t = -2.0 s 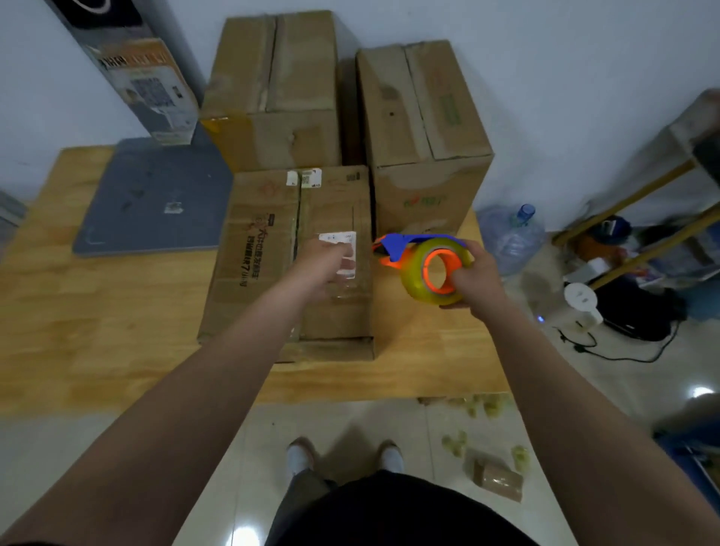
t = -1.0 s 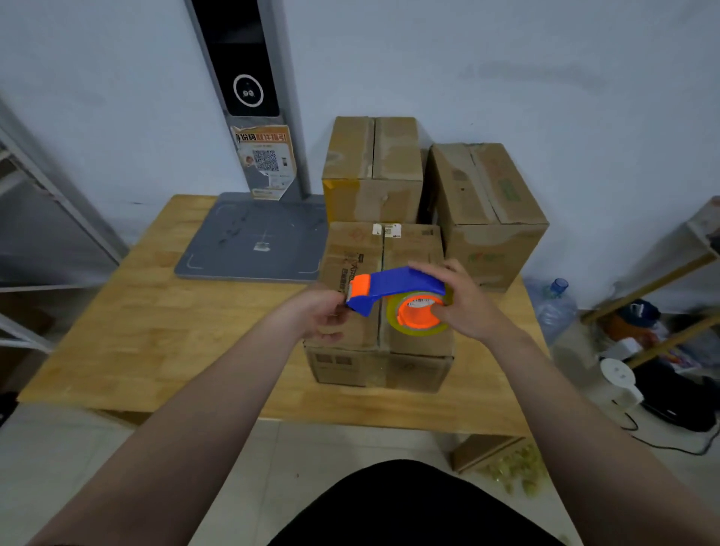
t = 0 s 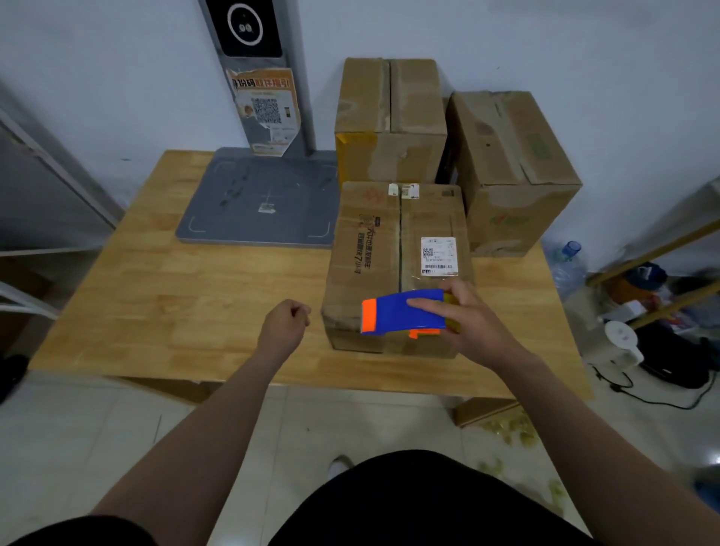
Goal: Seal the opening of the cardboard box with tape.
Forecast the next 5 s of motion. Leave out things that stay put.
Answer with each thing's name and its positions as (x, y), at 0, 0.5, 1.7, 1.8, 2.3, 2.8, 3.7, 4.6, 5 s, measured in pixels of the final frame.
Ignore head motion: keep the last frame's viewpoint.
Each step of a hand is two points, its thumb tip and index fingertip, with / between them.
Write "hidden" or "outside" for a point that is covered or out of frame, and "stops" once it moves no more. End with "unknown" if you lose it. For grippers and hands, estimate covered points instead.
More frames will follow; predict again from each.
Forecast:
blue and orange tape dispenser: (407, 313) (399, 309) (401, 306) (401, 307) (409, 307) (460, 309) (459, 309) (444, 313) (486, 319)
left hand: (303, 305)/(308, 314) (312, 306)/(318, 313) (332, 311)/(326, 296) (346, 313)/(334, 293) (350, 314)/(330, 290) (350, 312)/(330, 293) (405, 316)/(378, 271) (393, 321)/(364, 271) (396, 322)/(364, 272)
right hand: (436, 328)/(411, 295) (428, 321)/(397, 296) (427, 316)/(401, 289) (426, 315)/(398, 289) (442, 317)/(415, 288) (484, 315)/(466, 287) (482, 308)/(461, 290) (470, 322)/(446, 294) (508, 332)/(493, 299)

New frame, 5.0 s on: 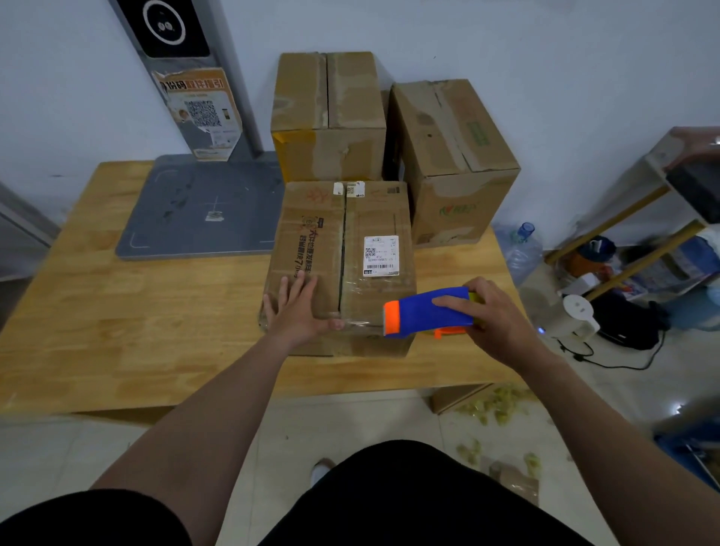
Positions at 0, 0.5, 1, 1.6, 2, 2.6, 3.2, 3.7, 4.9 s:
blue and orange tape dispenser: (431, 313) (428, 316) (428, 316) (428, 316) (433, 316) (472, 316) (472, 315) (490, 314) (481, 322)
left hand: (347, 324)/(312, 276) (358, 325)/(319, 278) (359, 324)/(335, 275) (335, 323)/(306, 275) (376, 326)/(351, 275) (373, 325)/(349, 276) (422, 326)/(391, 278) (418, 326)/(385, 273) (420, 326)/(383, 276)
right hand: (454, 323)/(435, 293) (457, 323)/(432, 297) (457, 322)/(432, 297) (453, 324)/(434, 297) (460, 325)/(438, 296) (503, 324)/(481, 296) (500, 323)/(472, 296) (516, 322)/(497, 295) (500, 322)/(473, 295)

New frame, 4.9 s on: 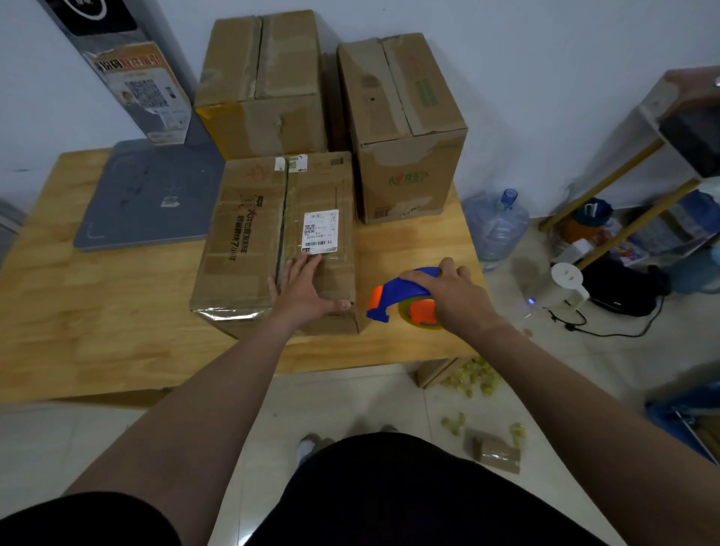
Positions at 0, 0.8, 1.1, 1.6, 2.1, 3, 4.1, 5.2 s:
blue and orange tape dispenser: (412, 297) (428, 312) (425, 308) (421, 302) stops
left hand: (352, 304)/(318, 253) (350, 302)/(316, 255) (344, 302)/(315, 253) (246, 300)/(265, 281) (240, 322)/(254, 295) (244, 300)/(205, 275) (224, 286)/(209, 274) (227, 316)/(232, 265)
right hand: (431, 296)/(403, 269) (444, 322)/(435, 294) (427, 315)/(439, 290) (387, 283)/(375, 261) (256, 325)/(262, 299) (270, 300)/(318, 272) (338, 273)/(362, 269) (278, 316)/(278, 274)

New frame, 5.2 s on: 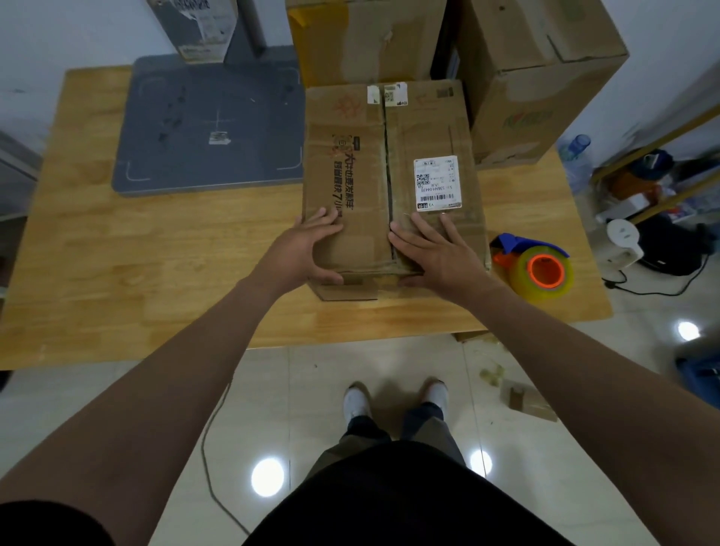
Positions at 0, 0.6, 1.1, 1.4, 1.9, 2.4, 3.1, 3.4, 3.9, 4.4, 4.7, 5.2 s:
cardboard box with white shipping label: (390, 187) (390, 187) (390, 187) (389, 189) (391, 190) (341, 220) (285, 236) (295, 265) (294, 268) (322, 265) (371, 252) (402, 237)
left hand: (344, 282)/(338, 222) (329, 284)/(333, 228) (358, 253)/(333, 222) (310, 242)/(300, 222) (314, 243)/(297, 222) (399, 307)/(367, 269) (292, 323)/(283, 276) (381, 321)/(363, 276) (427, 317)/(388, 268) (424, 357)/(413, 301) (405, 371)/(419, 333) (349, 339)/(378, 311)
right hand: (400, 283)/(393, 233) (434, 272)/(446, 228) (424, 252)/(447, 218) (474, 246)/(477, 221) (474, 241)/(489, 207) (411, 289)/(403, 274) (372, 256)/(386, 216) (413, 314)/(407, 305) (385, 231)/(380, 203) (413, 271)/(407, 236) (452, 297)/(453, 259) (463, 325)/(460, 296)

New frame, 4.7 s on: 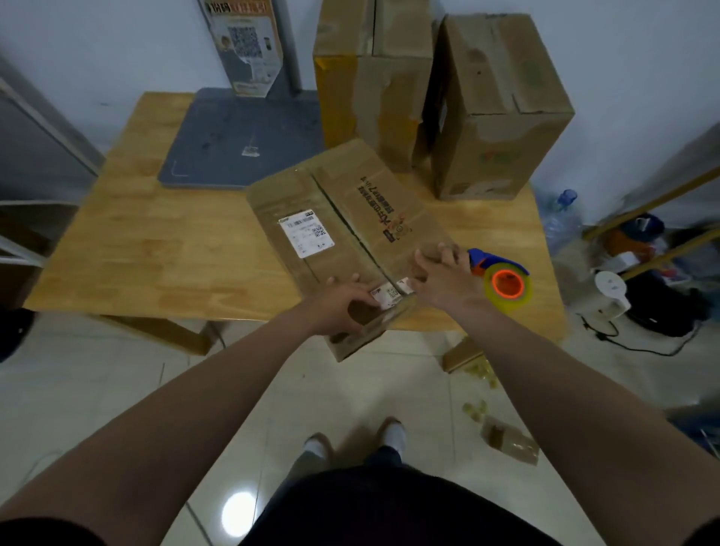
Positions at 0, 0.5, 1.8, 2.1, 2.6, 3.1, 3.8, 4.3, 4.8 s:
cardboard box with white shipping label: (353, 242) (380, 233) (380, 203) stops
blue and orange tape dispenser: (502, 280) (502, 280) (497, 277) (511, 221) (474, 155) (421, 177) (421, 223) (408, 251) (410, 247)
left hand: (362, 330)/(379, 303) (321, 301)/(348, 282) (434, 215)/(440, 226) (444, 208)/(452, 210) (414, 124)/(422, 152) (365, 156)/(367, 177) (318, 202)/(323, 213) (271, 239)/(275, 251) (284, 240)/(289, 245)
right hand: (411, 278)/(417, 251) (415, 300)/(418, 281) (510, 278)/(517, 268) (526, 236)/(537, 212) (503, 185)/(502, 131) (449, 195)/(446, 147) (455, 242)/(446, 190) (434, 261)/(428, 224) (442, 255)/(433, 221)

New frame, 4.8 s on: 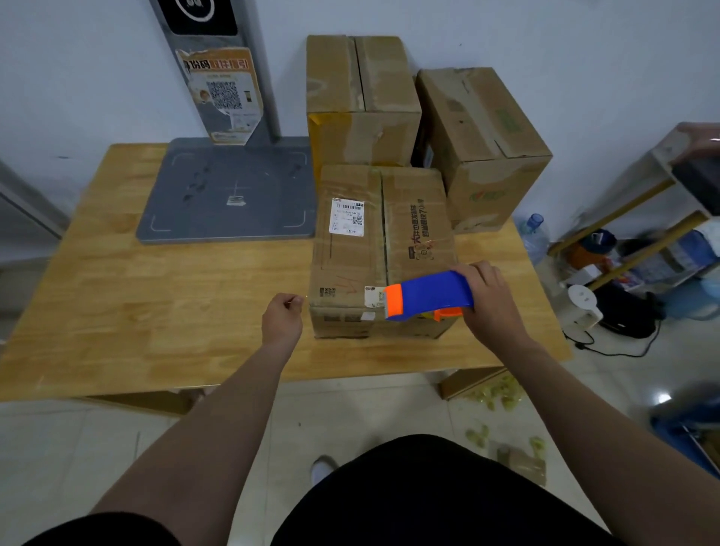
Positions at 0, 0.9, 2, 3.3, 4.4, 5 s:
blue and orange tape dispenser: (430, 296) (428, 298) (428, 301) (468, 298) (471, 298) (514, 301)
left hand: (294, 297)/(298, 301) (372, 300)/(312, 285) (359, 297)/(308, 268) (384, 299)/(337, 260) (413, 300)/(388, 266) (413, 299)/(390, 267)
right hand: (463, 302)/(452, 269) (464, 307)/(451, 275) (466, 310)/(453, 280) (503, 307)/(491, 276) (510, 311)/(495, 278) (553, 312)/(541, 282)

